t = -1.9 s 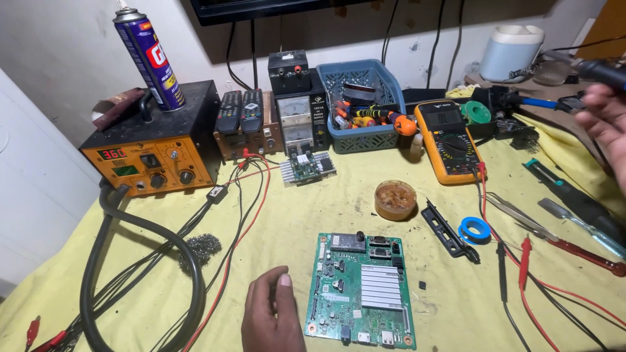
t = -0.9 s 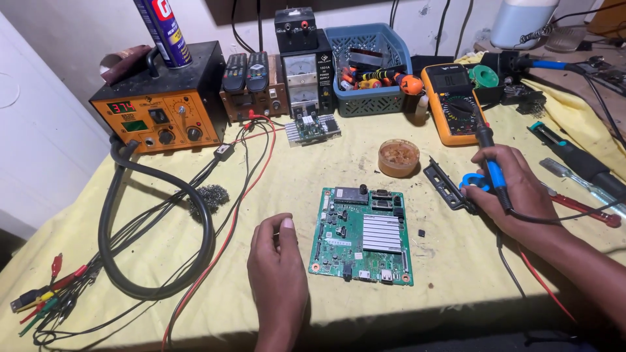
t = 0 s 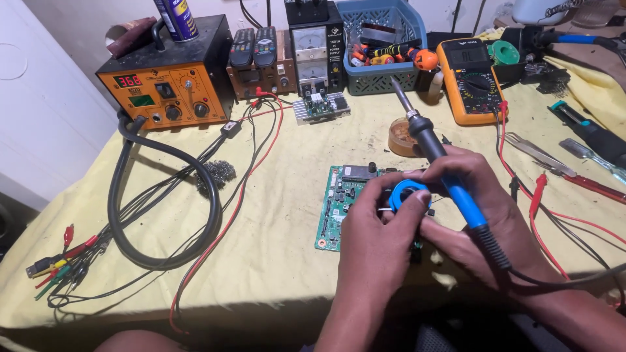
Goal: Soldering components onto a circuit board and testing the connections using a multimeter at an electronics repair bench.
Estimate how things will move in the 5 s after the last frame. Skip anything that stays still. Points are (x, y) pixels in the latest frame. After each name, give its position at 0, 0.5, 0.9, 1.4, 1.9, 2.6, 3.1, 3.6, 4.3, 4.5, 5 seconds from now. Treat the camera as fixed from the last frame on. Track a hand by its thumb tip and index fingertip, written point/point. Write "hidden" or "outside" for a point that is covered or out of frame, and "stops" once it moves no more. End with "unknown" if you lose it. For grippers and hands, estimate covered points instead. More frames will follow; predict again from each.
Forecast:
blue and black soldering iron: (440, 165) (485, 162) (485, 165) (477, 171) (474, 170) (488, 181) (485, 227) (482, 231) stops
blue solder wire spool: (409, 198) (379, 201) (369, 195) (362, 208) (364, 212) (329, 223) (337, 250) (347, 250) (357, 246) stops
left hand: (419, 194)/(415, 181) (381, 196)/(380, 181) (372, 190)/(379, 172) (371, 201)/(372, 192) (374, 205)/(375, 200) (354, 225)/(350, 202) (365, 238)/(364, 248) (365, 242)/(364, 249) (366, 242)/(362, 245) stops
right hand: (415, 218)/(425, 174) (443, 199)/(481, 167) (440, 196)/(475, 167) (432, 200)/(470, 173) (429, 201)/(468, 174) (499, 183)/(467, 164) (475, 216)/(463, 215) (469, 222)/(456, 222) stops

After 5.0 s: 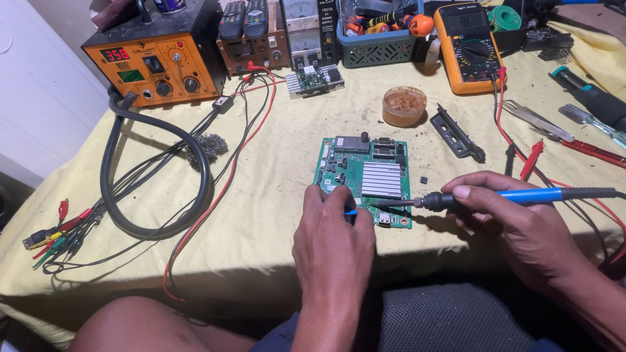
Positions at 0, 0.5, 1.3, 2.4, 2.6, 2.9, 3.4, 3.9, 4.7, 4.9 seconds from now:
blue and black soldering iron: (471, 199) (470, 200) (471, 201) (470, 188) (468, 187) (467, 185) stops
blue solder wire spool: (350, 214) (350, 213) (335, 212) (310, 217) stops
left hand: (355, 210)/(353, 214) (355, 210)/(353, 213) (346, 205)/(344, 208) (330, 205)/(333, 215) stops
right hand: (458, 191)/(444, 193) (456, 192)/(442, 193) (457, 193)/(444, 195) (455, 182)/(442, 188) (454, 182)/(441, 188) (453, 178)/(440, 185) stops

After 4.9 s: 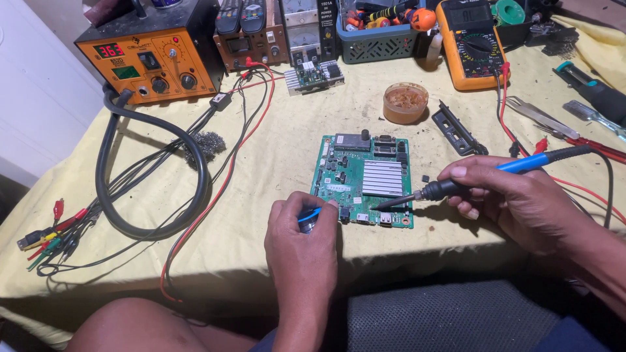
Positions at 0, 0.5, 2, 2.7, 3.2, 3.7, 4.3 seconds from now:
blue and black soldering iron: (468, 181) (469, 178) (483, 184) (480, 184) stops
blue solder wire spool: (309, 218) (308, 217) (356, 211) (357, 211) (346, 205) (300, 209) (299, 210)
left hand: (330, 204)/(332, 214) (330, 204)/(332, 213) (363, 208)/(359, 206) (364, 209)/(360, 205) (357, 201)/(352, 204) (320, 196)/(324, 205) (320, 196)/(322, 207)
right hand: (454, 174)/(441, 180) (454, 172)/(444, 178) (470, 175)/(459, 181) (467, 177)/(457, 182) (466, 176)/(455, 181) (464, 175)/(452, 183) (464, 172)/(455, 180)

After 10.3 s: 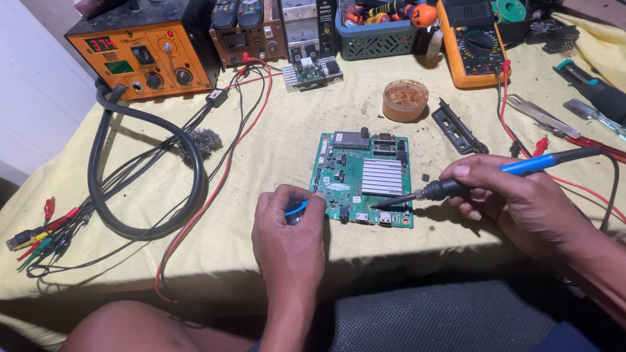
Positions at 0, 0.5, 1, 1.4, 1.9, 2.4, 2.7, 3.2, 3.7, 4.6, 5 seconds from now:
blue and black soldering iron: (471, 180) (470, 180) (472, 179) (470, 180) (470, 179) (470, 179) (478, 176) (478, 177) (477, 177) (479, 169) (474, 149)
right hand: (456, 173)/(444, 180) (456, 172)/(445, 180) (458, 171)/(446, 179) (455, 170)/(446, 178) (457, 170)/(446, 178) (458, 170)/(443, 179) (464, 167)/(454, 175) (465, 169)/(456, 176) (465, 168)/(453, 179) (467, 162)/(452, 163) (465, 134)/(455, 150)

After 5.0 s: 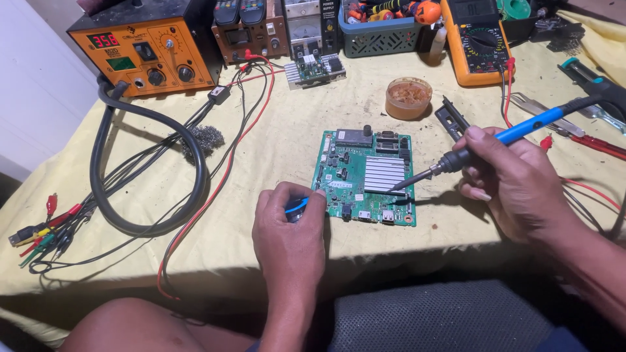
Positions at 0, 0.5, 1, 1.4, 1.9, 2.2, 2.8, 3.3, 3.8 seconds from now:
blue and black soldering iron: (477, 149) (461, 150) stops
right hand: (469, 134)/(459, 150) (448, 134)/(454, 148) stops

